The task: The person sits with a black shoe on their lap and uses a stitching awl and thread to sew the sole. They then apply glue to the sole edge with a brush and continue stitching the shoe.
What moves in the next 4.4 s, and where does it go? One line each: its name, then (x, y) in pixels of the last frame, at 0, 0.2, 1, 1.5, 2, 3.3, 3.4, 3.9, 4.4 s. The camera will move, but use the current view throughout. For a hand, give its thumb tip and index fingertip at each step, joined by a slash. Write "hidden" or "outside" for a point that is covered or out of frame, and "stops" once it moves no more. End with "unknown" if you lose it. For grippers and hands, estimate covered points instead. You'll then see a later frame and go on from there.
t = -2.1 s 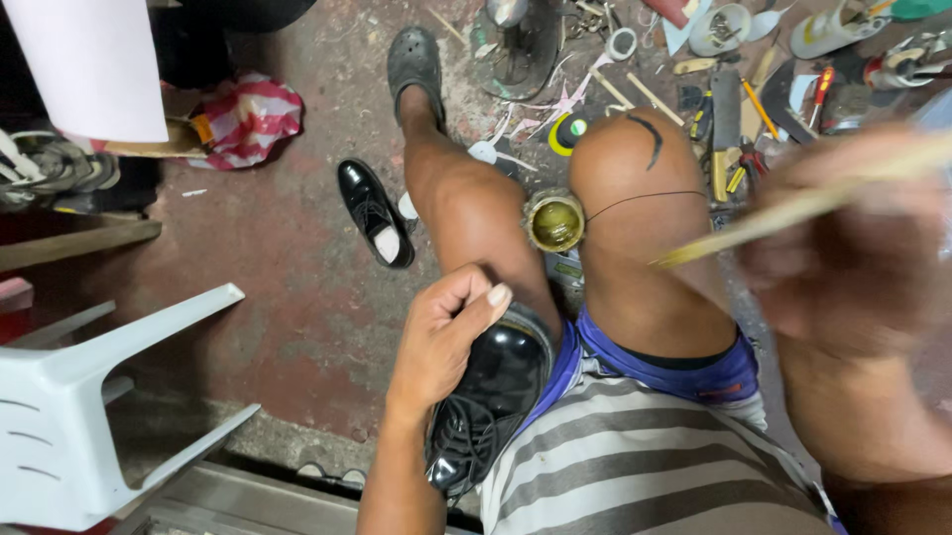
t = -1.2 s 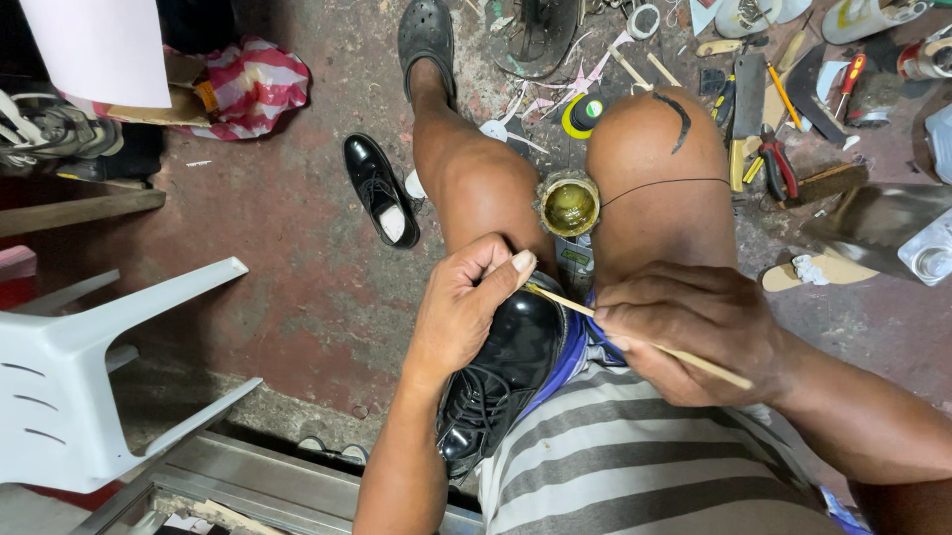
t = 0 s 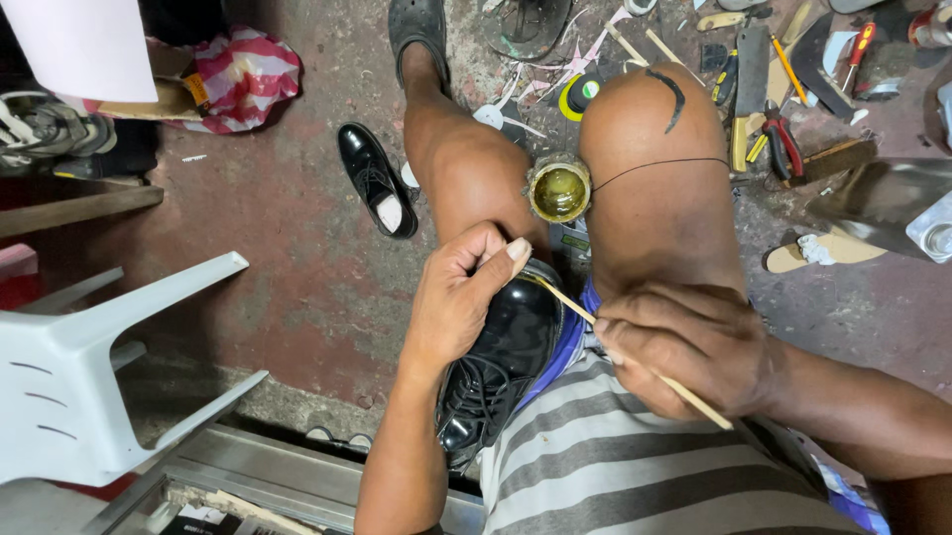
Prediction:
black leather shoe: (498, 361) (498, 360) (499, 359) (502, 356) (497, 371) (515, 373) stops
wooden glue stick: (628, 351) (632, 370) (635, 330) (629, 359) (697, 260) (665, 309) (662, 326) (677, 353) (757, 356)
left hand: (521, 246)/(495, 281) (522, 244)/(493, 279) (523, 243)/(494, 279) (522, 244)/(503, 275) (493, 269)/(504, 290) (539, 267)/(528, 294) (535, 267)/(526, 292) (547, 271)/(533, 295) (541, 266)/(530, 291)
right hand: (616, 345)/(618, 328) (614, 350)/(614, 336) (618, 324)/(610, 307) (607, 338)/(612, 332) (668, 274)/(670, 271) (642, 318)/(630, 296) (639, 332)/(631, 306) (661, 343)/(650, 324) (696, 336)/(692, 311)

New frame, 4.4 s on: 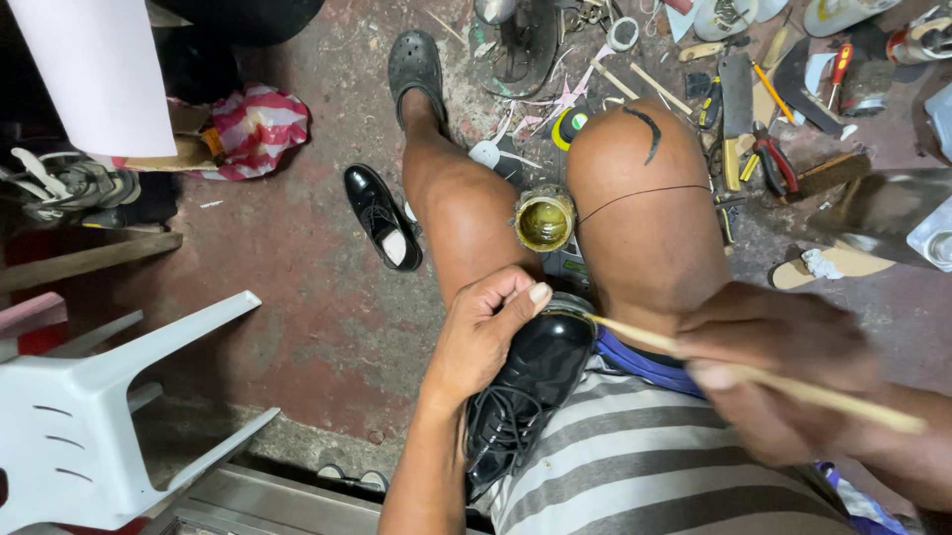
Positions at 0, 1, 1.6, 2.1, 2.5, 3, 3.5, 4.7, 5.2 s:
black leather shoe: (527, 392) (524, 397) (533, 389) (532, 388) (526, 395) (526, 395) (521, 394) (505, 405) (459, 395)
wooden glue stick: (751, 372) (760, 346) (718, 373) (698, 344) (677, 316) (701, 338) (709, 428) (737, 236) (737, 236)
left hand: (544, 290)/(534, 314) (551, 294)/(543, 322) (562, 292)/(548, 321) (563, 297)/(550, 323) (563, 297)/(552, 325) (566, 303)/(550, 330) (548, 297)/(536, 322) (551, 364)/(534, 325) (443, 344)/(464, 310)
right hand: (693, 353)/(687, 330) (666, 335)/(663, 324) (633, 357)/(633, 335) (641, 349)/(623, 321) (616, 326)/(588, 311) (627, 344)/(602, 325) (660, 398)/(661, 379) (553, 331)/(568, 331) (679, 302)/(637, 294)

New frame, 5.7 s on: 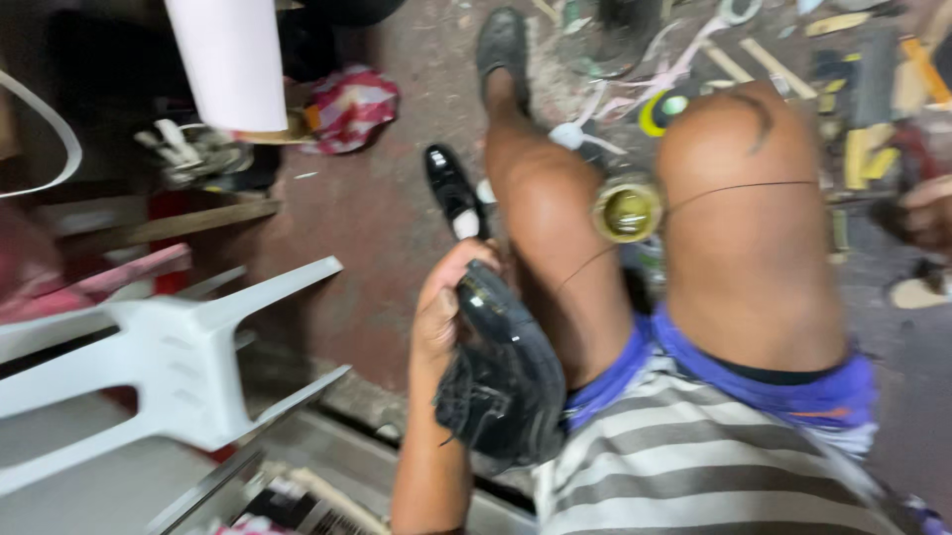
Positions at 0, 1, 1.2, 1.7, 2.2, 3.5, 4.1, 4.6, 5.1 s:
black leather shoe: (503, 372) (455, 344) (470, 352) (504, 370) (537, 375) (561, 373) (546, 356) stops
glue jar: (628, 208) (628, 208) (628, 208) (628, 208) (628, 208) (628, 208) (614, 236) (536, 176) (513, 153)
white jar lid: (738, 6) (738, 6) (738, 6) (738, 6) (738, 6) (738, 6) (738, 6) (738, 6) (719, 21)
small white rag: (942, 274) (942, 274) (923, 258) (888, 267) hidden (906, 228) (821, 289) hidden hidden
left hand: (446, 294)/(496, 272) (435, 291)/(471, 268) (457, 273)/(487, 258) (490, 256)/(509, 270) (527, 299)/(535, 264) (582, 280)/(583, 217) (622, 269)/(613, 180) (545, 216)/(496, 140) (538, 197)/(479, 128)
right hand: (807, 188)/(810, 192) (861, 242)/(879, 231) (899, 270)/(947, 255) (893, 264)/(905, 279) unknown

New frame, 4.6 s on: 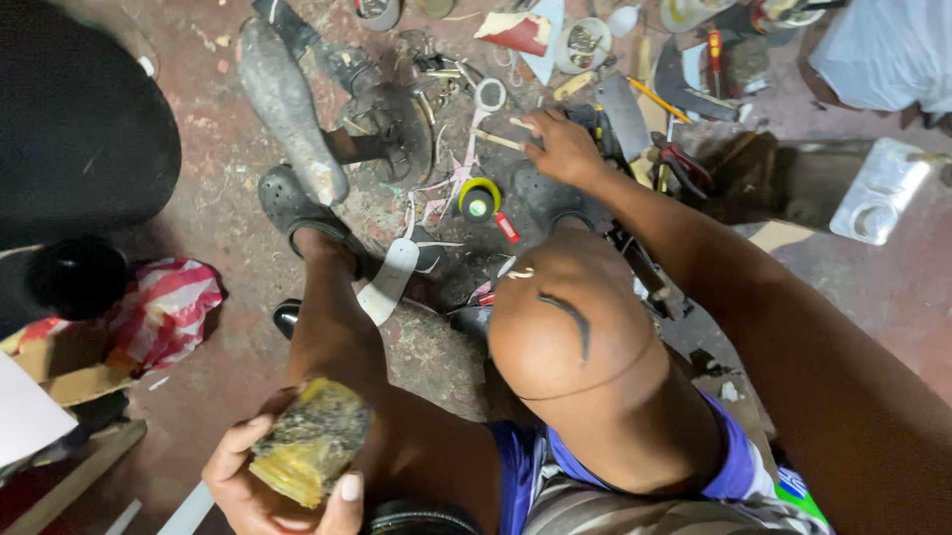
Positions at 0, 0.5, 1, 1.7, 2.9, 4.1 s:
glue jar: (312, 441) (264, 460) (362, 457) (376, 481) (513, 70) hidden
white jar lid: (489, 94) (474, 92) (485, 419) outside (507, 68) hidden
left hand: (345, 466)/(255, 423) (314, 486)/(228, 426) (413, 502)/(339, 408) (389, 517)/(382, 442) (238, 464)/(282, 445) outside/(232, 501)
right hand: (525, 148)/(527, 118) (478, 98)/(478, 80) (525, 381)/(492, 306) (414, 520)/(369, 468) (515, 83)/(509, 34) (561, 145)/(557, 126)

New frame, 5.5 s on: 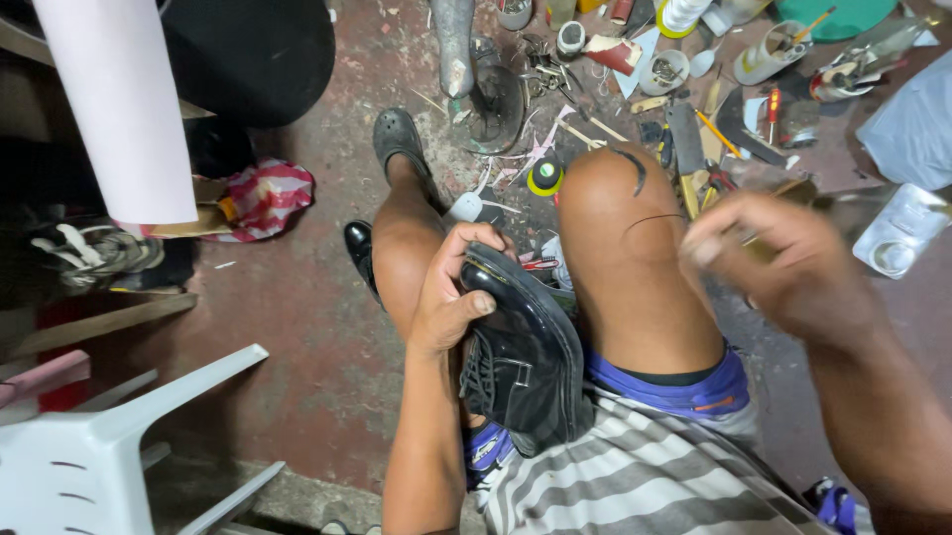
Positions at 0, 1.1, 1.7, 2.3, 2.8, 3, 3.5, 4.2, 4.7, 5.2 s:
black leather shoe: (521, 349) (543, 351) (547, 349) (547, 352) (548, 349) (549, 351) (550, 354) (556, 354) (555, 357) (563, 341)
wooden-handled stitching awl: hidden (608, 274) (621, 245) (628, 242) (627, 240) (625, 243) (626, 245) (645, 232) (631, 228) (624, 243)
left hand: (493, 303)/(496, 241) (561, 302)/(546, 241) (569, 302)/(550, 239) (569, 303)/(551, 240) (579, 302)/(554, 242) (582, 301)/(559, 243) (569, 287)/(557, 248) (566, 285)/(566, 248) (573, 291)/(567, 250) (508, 288)/(507, 230)
right hand: (702, 254)/(698, 245) (626, 308)/(592, 270) (640, 311)/(590, 263) (628, 282)/(595, 262) (654, 316)/(603, 257) (644, 313)/(597, 259) (642, 307)/(600, 270) (659, 291)/(616, 273) (644, 293)/(622, 280) (640, 289)/(627, 272)

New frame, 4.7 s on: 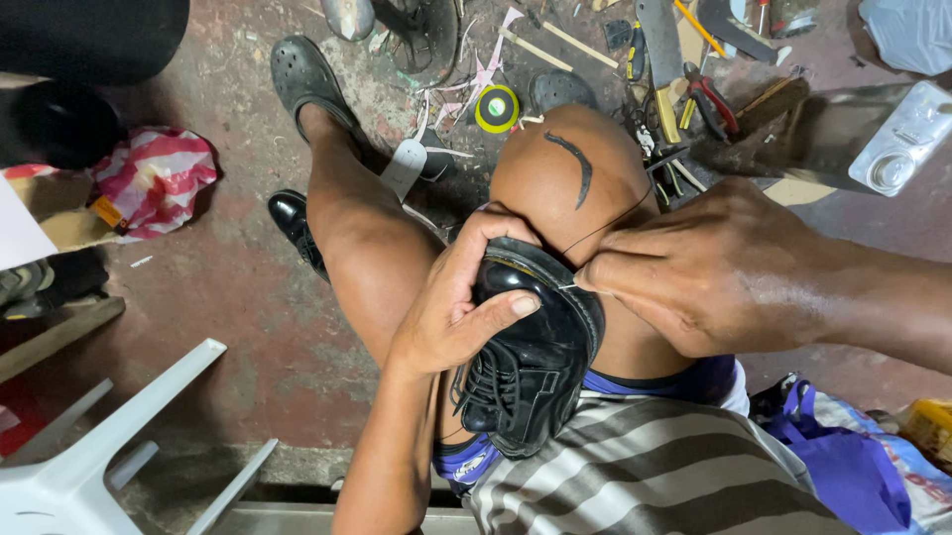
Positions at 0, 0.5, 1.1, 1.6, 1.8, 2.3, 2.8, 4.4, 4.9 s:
black leather shoe: (528, 348) (530, 337) (528, 309) (502, 341) (499, 328) (524, 314) (536, 303) (551, 281) (559, 230)
wooden-handled stitching awl: (598, 281) (590, 296) (605, 455) (605, 455) (605, 455) (605, 455) (605, 455) hidden hidden
black thread: (610, 221) (606, 213) (603, 205) (439, 387) (374, 460) (650, 251) (662, 269) hidden hidden
left hand: (536, 301)/(525, 241) (447, 333)/(440, 238) (462, 396)/(454, 394) (444, 454)/(443, 448) (349, 457)/(321, 444) (468, 410)/(458, 400) (429, 457)/(438, 448) (548, 300)/(557, 269) (562, 275)/(572, 258)
right hand: (625, 294)/(596, 280) (619, 287)/(602, 267) (503, 417)/(484, 385) (493, 375)/(508, 364) (490, 360)/(517, 356) (502, 347)/(532, 340) (498, 350)/(528, 343) (634, 232)/(636, 206) unknown

